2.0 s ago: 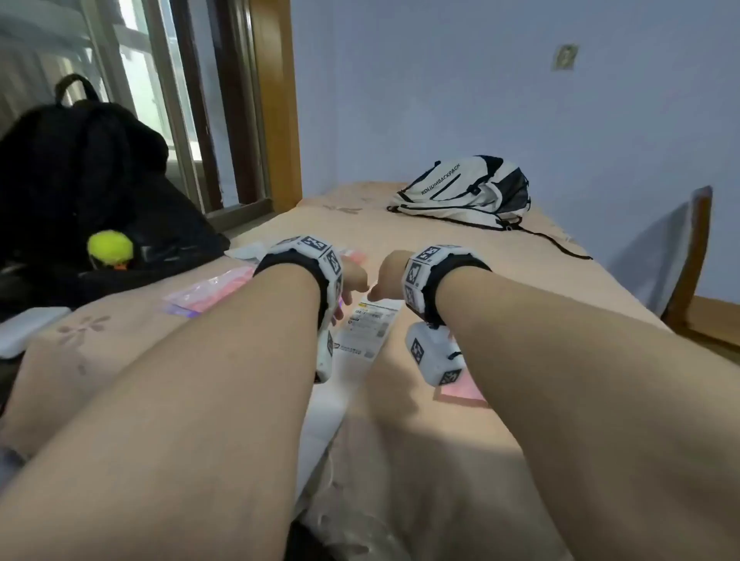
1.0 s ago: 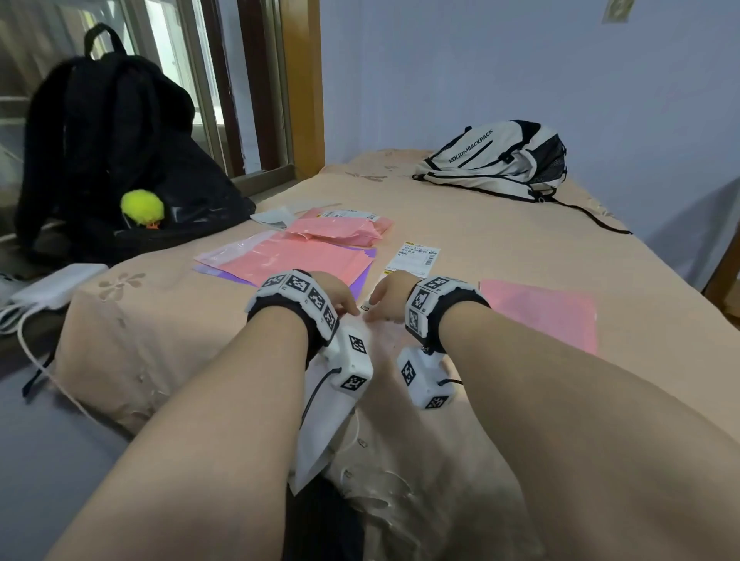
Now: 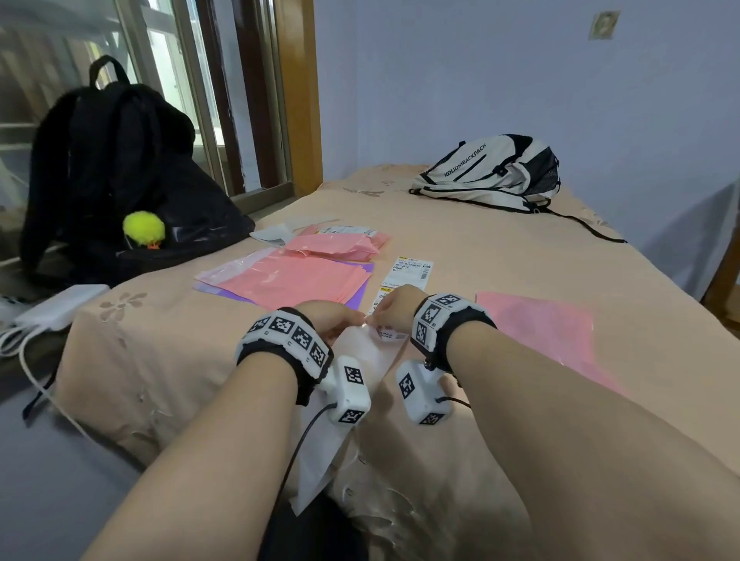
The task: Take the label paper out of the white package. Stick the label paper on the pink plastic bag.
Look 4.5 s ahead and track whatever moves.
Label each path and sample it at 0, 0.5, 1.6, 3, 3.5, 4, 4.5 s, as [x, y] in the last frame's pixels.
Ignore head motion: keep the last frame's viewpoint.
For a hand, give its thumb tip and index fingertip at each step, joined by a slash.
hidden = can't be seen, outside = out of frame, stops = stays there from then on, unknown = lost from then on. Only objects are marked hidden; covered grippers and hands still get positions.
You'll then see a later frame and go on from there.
white printed shipping label: [386, 318] [390, 316] [391, 320] [419, 302] [449, 288] [469, 266] [478, 210]
long white label backing strip: [361, 353] [359, 355] [363, 358] [373, 348] [374, 343] [378, 344] [354, 339]
left hand: [367, 324]/[370, 327] [361, 334]/[371, 329] [380, 330]/[370, 328] [373, 314]/[376, 317] [369, 312]/[359, 315] [370, 291]/[366, 288] [477, 196]/[490, 215]
right hand: [366, 316]/[382, 324] [365, 317]/[382, 325] [378, 322]/[381, 325] [448, 285]/[443, 294] [490, 272]/[494, 270] [491, 241]/[493, 245] [501, 192]/[501, 210]

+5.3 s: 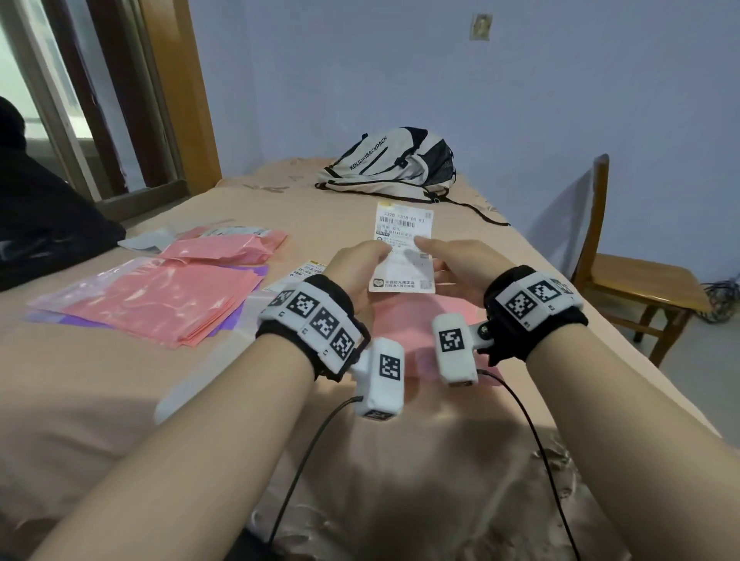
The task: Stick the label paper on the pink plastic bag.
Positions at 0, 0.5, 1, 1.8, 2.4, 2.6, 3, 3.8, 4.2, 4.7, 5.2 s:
white printed shipping label: [402, 249] [424, 273] [427, 292] [427, 305] [426, 309] [427, 311] [430, 314] [424, 313] [429, 316] [424, 321] [425, 321]
left hand: [389, 253]/[397, 250] [423, 268]/[415, 273] [418, 297]/[416, 295] [414, 309]/[405, 304] [419, 313]/[406, 314] [419, 313]/[407, 315] [425, 315]/[410, 316] [426, 315]/[414, 319] [426, 315]/[417, 318] [411, 316]/[405, 321] [407, 302]/[417, 302]
right hand: [413, 242]/[412, 258] [438, 283]/[435, 279] [432, 300]/[432, 294] [427, 311]/[436, 312] [430, 318]/[439, 320] [435, 318]/[446, 321] [438, 290]/[440, 299] [428, 273]/[432, 297] [434, 276]/[437, 298] [426, 302]/[426, 315] [434, 307]/[428, 315]

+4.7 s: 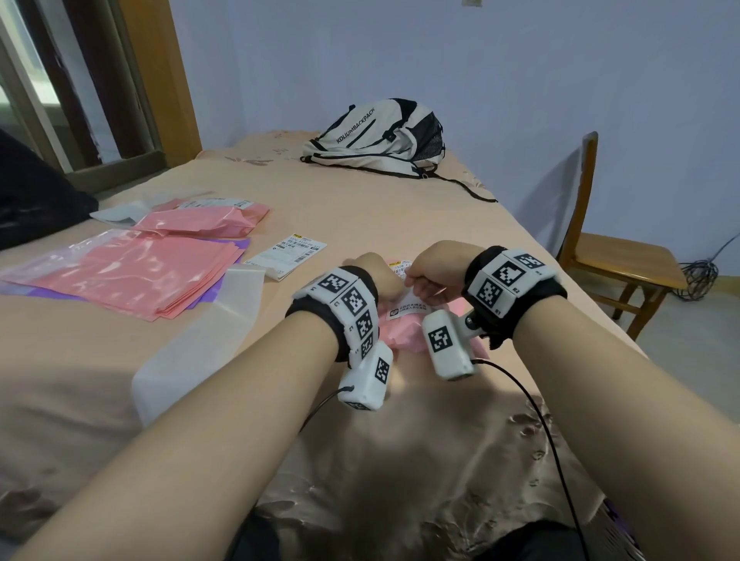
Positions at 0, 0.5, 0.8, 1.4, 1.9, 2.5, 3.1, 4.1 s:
left hand: [394, 288]/[388, 293] [390, 274]/[399, 274] [390, 269]/[391, 282] [406, 240]/[407, 261] [407, 220]/[407, 237] [407, 230]/[401, 249] [404, 242]/[401, 269] [393, 260]/[393, 291]
right hand: [409, 274]/[409, 286] [417, 279]/[411, 286] [415, 277]/[411, 285] [412, 272]/[412, 285] [413, 272]/[415, 288] [410, 269]/[416, 290] [420, 282]/[417, 291] [422, 266]/[432, 294]

